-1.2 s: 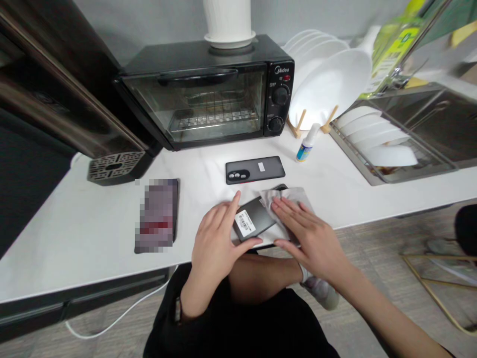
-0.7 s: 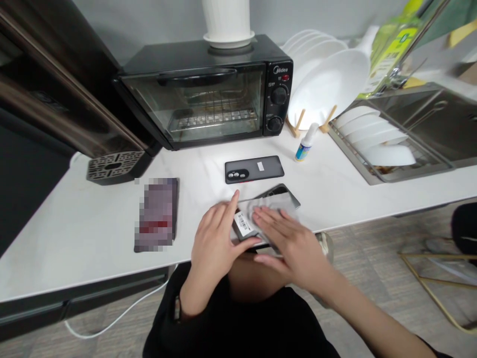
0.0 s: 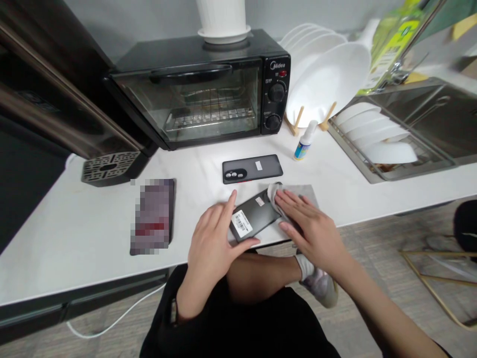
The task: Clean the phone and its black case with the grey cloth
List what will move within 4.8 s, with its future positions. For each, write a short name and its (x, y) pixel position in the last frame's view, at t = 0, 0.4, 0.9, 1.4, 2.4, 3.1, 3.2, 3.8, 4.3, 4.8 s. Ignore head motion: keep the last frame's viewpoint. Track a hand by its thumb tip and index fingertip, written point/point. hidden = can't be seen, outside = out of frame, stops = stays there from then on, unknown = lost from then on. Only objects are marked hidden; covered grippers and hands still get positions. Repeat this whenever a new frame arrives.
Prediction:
grey cleaning cloth: (294, 200) (252, 217) (259, 203) (284, 198) (281, 211) (278, 201) (256, 206) (255, 223) (268, 200) (268, 206)
left hand: (257, 238)/(235, 190) (246, 230)/(232, 190) (248, 233)/(232, 190) (254, 237)/(232, 190) (254, 237)/(234, 191) (245, 235)/(235, 194) (238, 232)/(230, 193) (248, 240)/(232, 192) stops
right hand: (276, 224)/(272, 198) (226, 280)/(230, 228) (229, 251)/(240, 206) (256, 230)/(262, 193) (265, 241)/(265, 206) (253, 229)/(262, 194) (232, 239)/(245, 200) (248, 257)/(248, 215) (255, 230)/(262, 192) (255, 242)/(262, 195)

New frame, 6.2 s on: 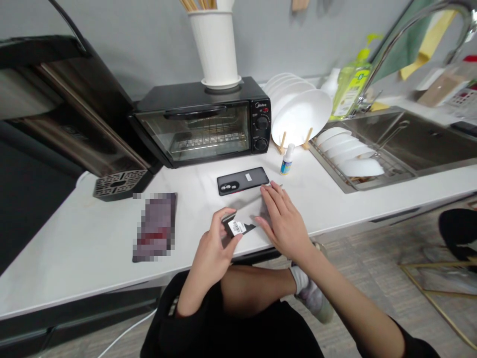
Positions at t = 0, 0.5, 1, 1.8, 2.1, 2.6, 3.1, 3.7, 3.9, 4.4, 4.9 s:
grey cleaning cloth: (259, 204) (263, 207) (237, 228) (263, 207) (226, 240) (220, 242) (225, 233) (222, 233) (228, 224) (216, 239) (216, 236)
left hand: (239, 232)/(233, 211) (235, 233)/(238, 225) (230, 238)/(236, 237) (235, 233)/(238, 226) (230, 242)/(234, 246) (228, 243)/(234, 246) (231, 239)/(233, 244) (228, 236)/(232, 240) (230, 235)/(233, 242) (227, 239)/(231, 250) (227, 237)/(232, 247)
right hand: (254, 219)/(259, 189) (257, 220)/(260, 190) (234, 243)/(237, 207) (251, 219)/(257, 191) (221, 267)/(222, 221) (220, 255)/(215, 226) (214, 249)/(222, 224) (224, 229)/(221, 226) (229, 222)/(232, 222) (214, 239)/(214, 233) (219, 234)/(216, 231)

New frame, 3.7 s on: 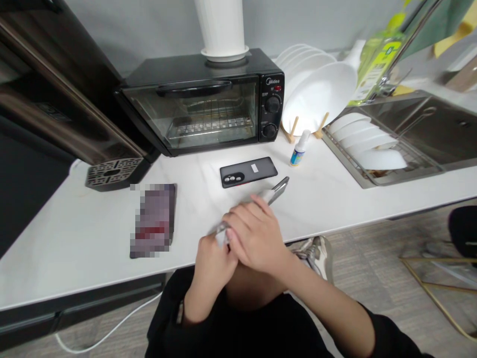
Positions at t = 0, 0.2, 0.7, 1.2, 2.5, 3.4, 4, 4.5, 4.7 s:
grey cleaning cloth: (227, 232) (233, 222) (220, 238) (220, 235) (221, 237) (272, 194) (270, 195) (252, 207) (266, 195)
left hand: (233, 233)/(237, 237) (235, 232)/(238, 239) (231, 236)/(236, 248) (231, 234)/(236, 244) (230, 235)/(234, 245) (242, 230)/(245, 224) (243, 230)/(244, 228) (241, 230)/(241, 235) (242, 230)/(243, 230)
right hand: (229, 228)/(225, 223) (234, 220)/(238, 218) (218, 239)/(217, 230) (223, 234)/(220, 228) (225, 235)/(224, 230) (281, 178)/(271, 188) (276, 180)/(270, 192) (255, 197)/(257, 206) (271, 185)/(266, 192)

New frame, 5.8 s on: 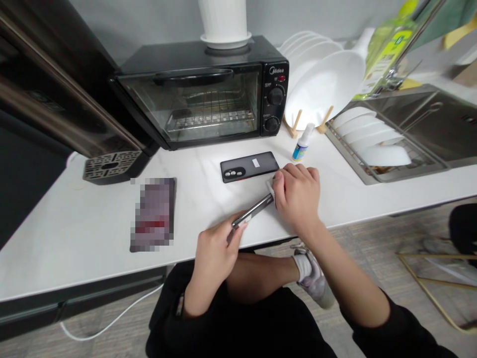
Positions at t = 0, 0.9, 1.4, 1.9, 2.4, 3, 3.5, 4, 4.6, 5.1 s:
grey cleaning cloth: (272, 189) (230, 224) (225, 234) (256, 199) (273, 185) (275, 193) (275, 188) (269, 194) (273, 192) (263, 197)
left hand: (244, 225)/(244, 226) (236, 227)/(236, 238) (230, 232)/(234, 239) (240, 226)/(240, 229) (244, 224)/(244, 224) (243, 225)/(245, 223) (243, 226)/(244, 223) (243, 225)/(245, 219) (243, 225)/(241, 228) (241, 225)/(241, 231)
right hand: (277, 174)/(274, 185) (233, 230)/(234, 215) (223, 235)/(219, 222) (255, 193)/(252, 191) (279, 171)/(274, 182) (276, 177)/(270, 184) (274, 177)/(273, 184) (266, 185)/(268, 192) (271, 178)/(269, 187) (260, 185)/(264, 195)

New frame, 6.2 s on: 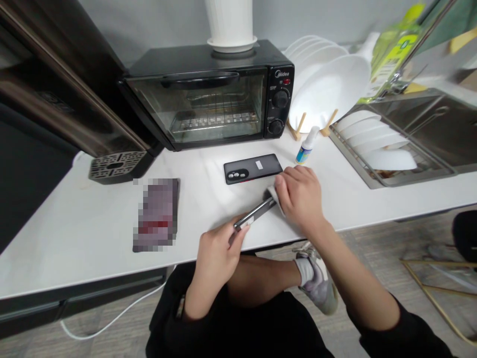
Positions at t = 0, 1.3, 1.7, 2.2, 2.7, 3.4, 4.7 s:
grey cleaning cloth: (274, 194) (230, 233) (272, 192) (273, 192) (273, 193) (224, 238) (269, 195)
left hand: (245, 227)/(245, 232) (235, 232)/(239, 241) (244, 228)/(244, 230) (245, 227)/(247, 225) (245, 228)/(245, 230) (234, 233)/(237, 243) (243, 228)/(242, 235)
right hand: (270, 183)/(271, 193) (237, 219)/(237, 219) (273, 182)/(269, 192) (278, 179)/(273, 189) (278, 183)/(270, 182) (230, 228)/(231, 222) (270, 186)/(271, 195)

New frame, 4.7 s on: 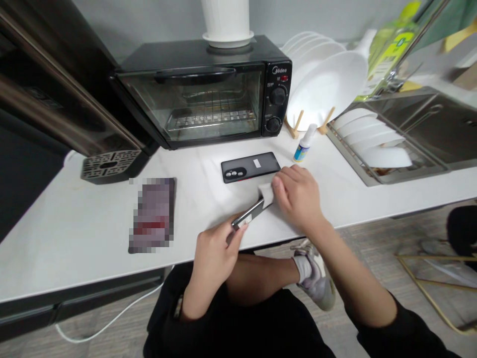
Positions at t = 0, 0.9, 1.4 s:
dark grey phone with barcode sticker: (260, 205) (261, 204) (250, 182)
grey cleaning cloth: (268, 193) (238, 217) (247, 145)
left hand: (242, 227)/(241, 233) (237, 224)/(237, 234) (250, 173)/(252, 181)
right hand: (268, 184)/(269, 193) (239, 210)/(243, 212) (272, 155)/(254, 155)

